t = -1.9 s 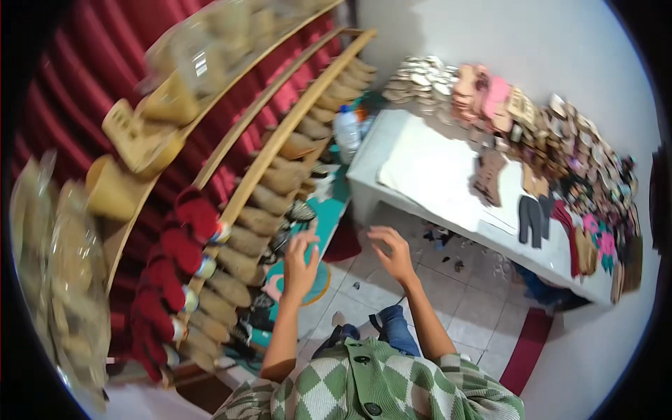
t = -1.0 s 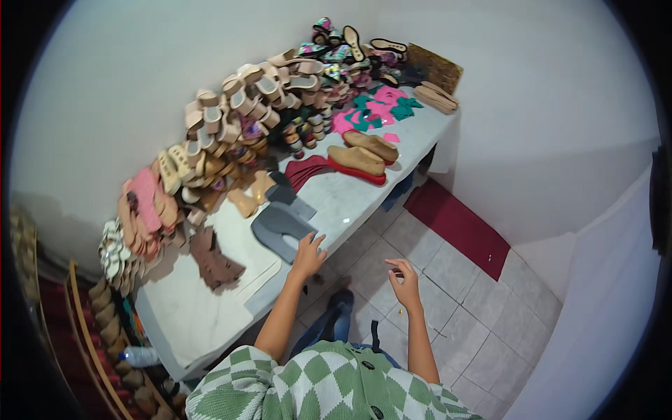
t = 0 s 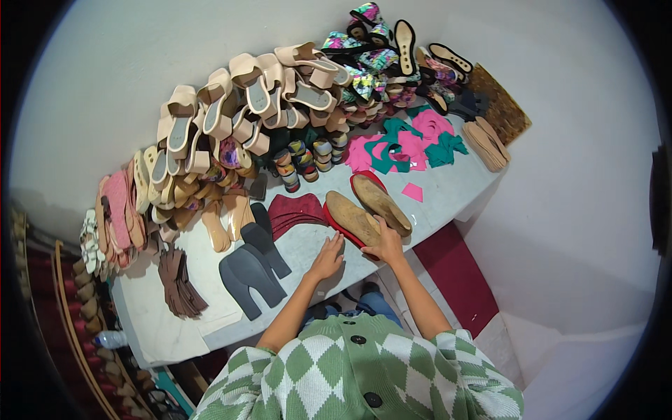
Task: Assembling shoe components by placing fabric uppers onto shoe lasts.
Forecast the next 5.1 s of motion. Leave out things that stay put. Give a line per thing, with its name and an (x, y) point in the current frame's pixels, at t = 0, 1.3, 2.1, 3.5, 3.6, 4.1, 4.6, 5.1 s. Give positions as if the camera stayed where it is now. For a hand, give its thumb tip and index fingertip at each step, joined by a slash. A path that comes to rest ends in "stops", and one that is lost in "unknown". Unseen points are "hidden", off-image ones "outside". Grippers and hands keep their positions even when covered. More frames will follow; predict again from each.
wooden shoe last: (354, 219) (365, 214) (363, 225) (316, 258) stops
red insole with grey underside: (343, 229) (343, 229) (344, 232) (312, 256) stops
left hand: (342, 258)/(343, 236) (347, 254)/(340, 239) (342, 233)/(347, 233) (309, 269)/(305, 263) (310, 269)/(305, 263) (316, 267)/(311, 262) (291, 264)/(288, 261) (278, 251)/(261, 241)
right hand: (365, 249)/(378, 218) (369, 238)/(377, 217) (370, 254)/(381, 231) (336, 287)/(336, 258) (338, 286)/(335, 258) (336, 286)/(333, 259) (323, 224)/(319, 210) (313, 220)/(315, 196)

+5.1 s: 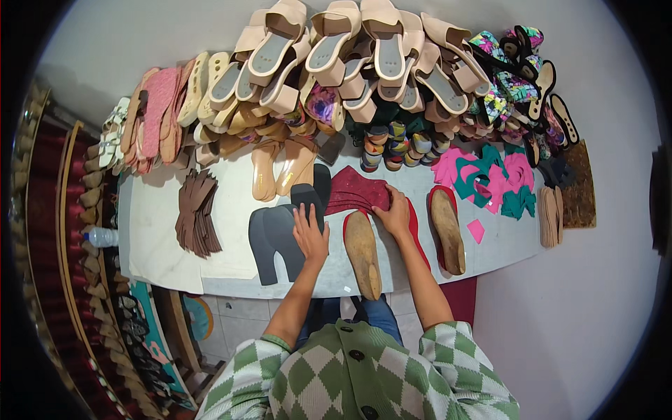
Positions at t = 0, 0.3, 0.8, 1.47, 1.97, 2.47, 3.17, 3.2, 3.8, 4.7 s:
maroon fabric upper: (359, 190) (363, 185) (357, 198) (357, 235) stops
left hand: (324, 224)/(312, 206) (322, 222)/(317, 205) (324, 207)/(318, 194) (338, 242)/(335, 242) (336, 239)/(329, 236) (338, 241)/(331, 239) (341, 242)/(337, 240) stops
right hand: (376, 210)/(389, 186) (379, 205)/(392, 181) (380, 220)/(384, 200) (383, 238)/(384, 228) (378, 236)/(378, 227) (373, 240)/(376, 228) (384, 242)/(385, 230) (383, 243)/(384, 231) (383, 243)/(381, 229) (376, 242)/(373, 228)

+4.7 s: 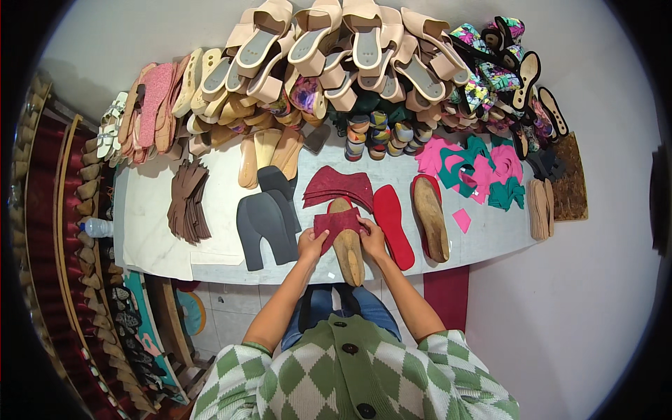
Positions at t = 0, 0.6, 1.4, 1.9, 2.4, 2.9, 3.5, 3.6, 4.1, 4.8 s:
maroon fabric upper: (338, 223) (340, 230) (339, 235) (344, 236) (338, 232) (345, 229) stops

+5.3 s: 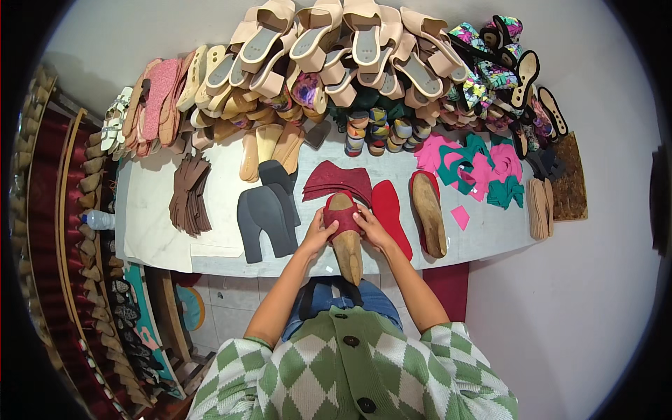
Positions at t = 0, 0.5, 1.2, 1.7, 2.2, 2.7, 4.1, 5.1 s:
wooden shoe last: (345, 237) (347, 238) (347, 237) (348, 241) (343, 243) (317, 264) (334, 232) (321, 224)
red insole with grey underside: (344, 234) (346, 235) (346, 233) (347, 236) (342, 238) (322, 256) (334, 232) (321, 224)
maroon fabric upper: (342, 220) (344, 220) (343, 219) (344, 220) (340, 222) (314, 249) (333, 212) (319, 204)
left hand: (340, 223)/(333, 208) (336, 230)/(336, 223) (339, 229)/(330, 220) (337, 235)/(329, 222) (331, 235)/(325, 223) (321, 246)/(317, 235) (329, 223)/(322, 202) (320, 227)/(305, 200)
right hand: (354, 214)/(350, 206) (356, 225)/(350, 221) (359, 223)/(357, 216) (360, 225)/(358, 216) (356, 236)/(357, 221) (337, 265)/(328, 250) (351, 226)/(352, 234) (336, 218)/(338, 222)

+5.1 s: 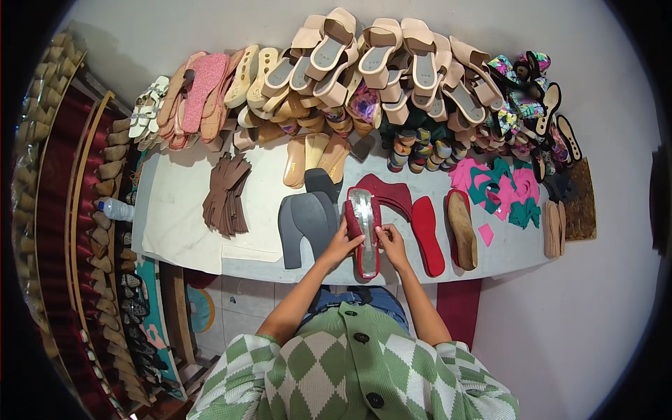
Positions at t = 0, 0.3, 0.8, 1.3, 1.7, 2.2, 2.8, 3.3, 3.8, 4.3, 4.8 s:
wooden shoe last: (363, 234) (343, 231) (283, 246) (308, 235) hidden hidden hidden hidden hidden hidden hidden
red insole with grey underside: (363, 234) (344, 230) (286, 244) (310, 233) (357, 230) (361, 246) stops
maroon fabric upper: (362, 215) (341, 214) (276, 230) (301, 218) (350, 213) (347, 214) hidden hidden hidden hidden hidden
black heeled outsole: (321, 191) (321, 191) (326, 194) (351, 192) (385, 218) (372, 237) (366, 229) stops
left hand: (364, 237)/(348, 210) (343, 232)/(337, 216) (283, 250)/(277, 237) (306, 238)/(297, 223) (359, 234)/(349, 215) (359, 239)/(352, 214) (348, 213)/(352, 207) (347, 210)/(353, 207) (351, 202)/(355, 202) (361, 189)/(363, 198) (358, 190)/(358, 194)
right hand: (377, 230)/(378, 233) (368, 224)/(364, 224) (335, 200)/(343, 190) (364, 192)/(363, 187) (396, 222)/(395, 216) (383, 237)/(384, 229) (380, 229)/(382, 221) (380, 227)/(383, 221) (381, 229)/(385, 224) stops

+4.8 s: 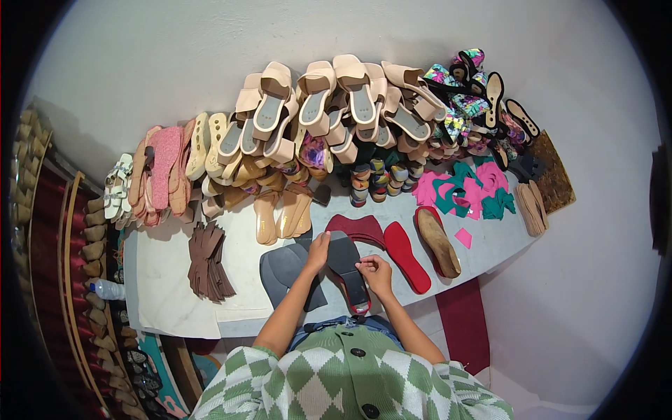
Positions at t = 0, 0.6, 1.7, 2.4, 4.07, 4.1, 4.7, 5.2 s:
left hand: (328, 233)/(330, 236) (334, 231)/(338, 234) (329, 234)/(329, 235) (328, 233)/(324, 238) (319, 240)/(321, 244) (316, 242)/(320, 245) (323, 249)/(324, 251) (323, 245)/(326, 250)
right hand: (358, 265)/(362, 262) (363, 266)/(366, 262) (340, 224)/(348, 230) (354, 258)/(365, 251) (365, 249)/(362, 261) (364, 249)/(361, 260) (359, 238)/(358, 254) (341, 222)/(346, 237)

